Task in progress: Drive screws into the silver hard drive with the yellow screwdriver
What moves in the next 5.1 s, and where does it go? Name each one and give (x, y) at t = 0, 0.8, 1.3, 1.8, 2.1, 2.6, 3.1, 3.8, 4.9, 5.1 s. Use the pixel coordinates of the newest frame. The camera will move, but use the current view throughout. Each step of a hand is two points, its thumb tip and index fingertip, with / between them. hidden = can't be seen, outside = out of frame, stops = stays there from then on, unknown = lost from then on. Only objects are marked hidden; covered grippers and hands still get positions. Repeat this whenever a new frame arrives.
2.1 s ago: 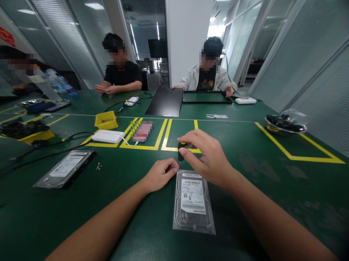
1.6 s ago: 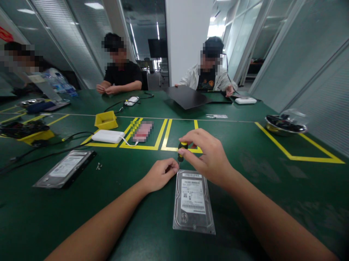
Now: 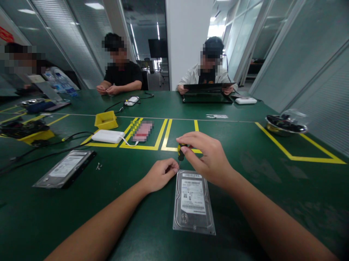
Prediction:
right hand: (184, 147)/(176, 143) (182, 149)/(175, 144) (181, 150)/(178, 146) (182, 149)/(178, 144) (182, 149)/(178, 145) (183, 149)/(180, 145) (182, 150)/(178, 146) (184, 150)/(180, 147) (183, 155)/(176, 152) (183, 155)/(177, 152)

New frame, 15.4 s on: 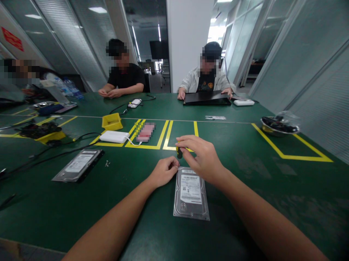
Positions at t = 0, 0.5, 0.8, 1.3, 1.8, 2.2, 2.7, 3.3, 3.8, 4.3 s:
right hand: (184, 148)/(176, 148) (182, 149)/(176, 147) (185, 151)/(174, 146) (183, 149)/(176, 146) (182, 149)/(180, 148) (180, 150)/(181, 148) (183, 149)/(177, 146) (183, 149)/(179, 146) (177, 151)/(179, 148) (180, 150)/(177, 146)

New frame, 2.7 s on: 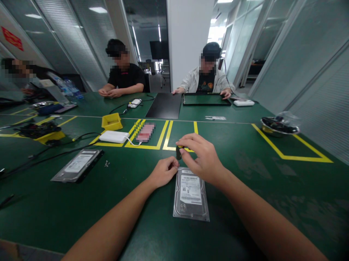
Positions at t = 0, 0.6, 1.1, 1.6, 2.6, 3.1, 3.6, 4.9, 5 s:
yellow and black screwdriver: (179, 153) (180, 153) (180, 154) (179, 153) (216, 155) (243, 168) (247, 178) (248, 183) (248, 183)
left hand: (176, 167)/(178, 168) (177, 167)/(178, 168) (177, 167)/(177, 169) (177, 166)/(177, 168) (174, 168)/(178, 168) (173, 169)/(178, 168) (174, 168)/(178, 168) (110, 169)/(109, 166) (111, 167)/(110, 166)
right hand: (183, 149)/(177, 147) (183, 149)/(179, 146) (177, 151)/(179, 149) (180, 150)/(177, 146) (215, 147)/(222, 144) (240, 169)/(248, 172) (250, 186)/(252, 183) (207, 190)/(201, 185) (207, 190)/(201, 185)

